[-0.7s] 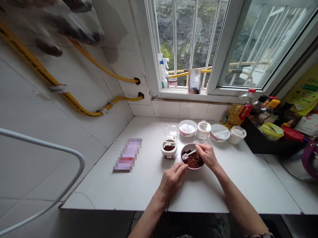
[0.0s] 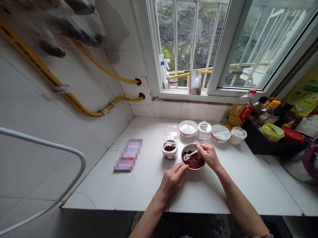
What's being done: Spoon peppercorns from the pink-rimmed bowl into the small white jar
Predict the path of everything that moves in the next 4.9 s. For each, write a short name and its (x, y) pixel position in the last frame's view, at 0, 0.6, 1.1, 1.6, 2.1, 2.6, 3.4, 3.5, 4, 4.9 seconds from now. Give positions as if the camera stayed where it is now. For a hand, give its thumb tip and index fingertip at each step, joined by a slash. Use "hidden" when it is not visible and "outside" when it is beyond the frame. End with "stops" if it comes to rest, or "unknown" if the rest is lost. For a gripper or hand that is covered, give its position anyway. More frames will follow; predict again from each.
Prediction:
small white plastic spoon: (191, 154) (187, 143) (186, 143) (202, 151) (195, 156) (196, 153) (194, 153) (194, 153) (193, 151) (190, 154)
right hand: (196, 144)/(201, 157) (194, 136)/(195, 148) (191, 138)/(194, 147) (202, 144)/(207, 153) (197, 150)/(202, 160) (199, 146)/(206, 155) (198, 145)/(206, 155) (199, 145)/(206, 155) (198, 144)/(204, 155) (194, 146)/(200, 157)

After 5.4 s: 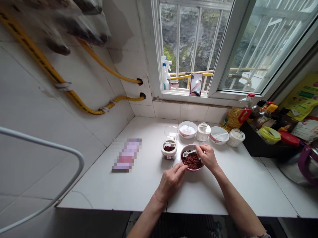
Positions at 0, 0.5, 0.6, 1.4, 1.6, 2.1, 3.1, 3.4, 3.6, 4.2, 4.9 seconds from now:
small white plastic spoon: (190, 152) (188, 145) (184, 140) (190, 151) (191, 151) (192, 151) (177, 145) (195, 151) (192, 153) (193, 150) (174, 146)
right hand: (196, 145)/(200, 157) (195, 138)/(196, 150) (190, 138)/(191, 149) (194, 145)/(200, 155) (196, 144)/(201, 155) (197, 144)/(202, 154) (180, 142)/(184, 151) (197, 144)/(203, 153) (195, 146)/(201, 155) (199, 143)/(203, 155) (179, 142)/(183, 151)

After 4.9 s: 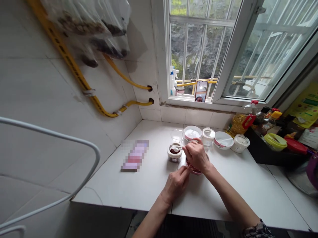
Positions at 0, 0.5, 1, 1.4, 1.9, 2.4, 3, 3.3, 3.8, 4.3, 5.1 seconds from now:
small white plastic spoon: (180, 148) (197, 153) (194, 155) (197, 153) (198, 152) (195, 155) (194, 157) (195, 158) (195, 158) (196, 158) (197, 156)
right hand: (185, 145)/(189, 153) (199, 147)/(203, 156) (199, 148)/(203, 158) (203, 146)/(205, 157) (203, 146)/(206, 156) (199, 148)/(204, 159) (198, 150)/(203, 160) (198, 150)/(204, 161) (198, 151)/(206, 160) (200, 150)/(207, 159) (201, 149)/(208, 159)

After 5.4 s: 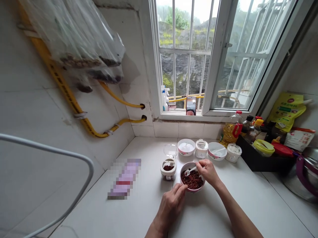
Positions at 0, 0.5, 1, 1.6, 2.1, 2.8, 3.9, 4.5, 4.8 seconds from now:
small white plastic spoon: (192, 169) (193, 167) (193, 167) (193, 168) (193, 167) (174, 165) (189, 171) stops
right hand: (195, 162)/(202, 172) (198, 158)/(203, 169) (197, 160)/(203, 170) (196, 160)/(203, 171) (197, 160)/(202, 170) (179, 161)/(183, 170) (193, 163)/(200, 171) stops

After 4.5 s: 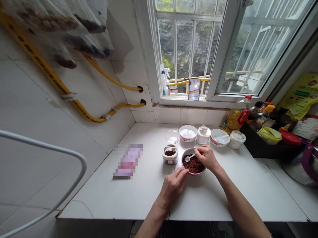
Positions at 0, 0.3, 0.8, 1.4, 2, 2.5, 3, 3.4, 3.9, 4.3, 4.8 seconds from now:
small white plastic spoon: (191, 156) (191, 156) (190, 156) (192, 153) (176, 151) (194, 151) (193, 153) (190, 157) (192, 155) (193, 152) (176, 151)
right hand: (195, 149)/(202, 157) (194, 148)/(201, 157) (194, 148)/(201, 158) (197, 146)/(201, 157) (181, 148)/(185, 156) (198, 145)/(202, 155) (195, 147)/(201, 156) (193, 149)/(201, 159) (196, 147)/(202, 158) (197, 144)/(201, 156) (180, 148)/(184, 156)

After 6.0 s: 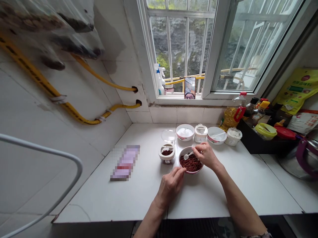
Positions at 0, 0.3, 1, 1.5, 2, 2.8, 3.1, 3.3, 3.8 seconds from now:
small white plastic spoon: (190, 154) (188, 155) (188, 154) (189, 152) (172, 152) (190, 155) stops
right hand: (192, 147)/(199, 156) (191, 148)/(199, 156) (192, 147)/(197, 157) (193, 145)/(197, 155) (176, 149)/(181, 157) (191, 149)/(199, 158) (191, 149)/(200, 157) (190, 149)/(199, 157) (193, 147)/(199, 156)

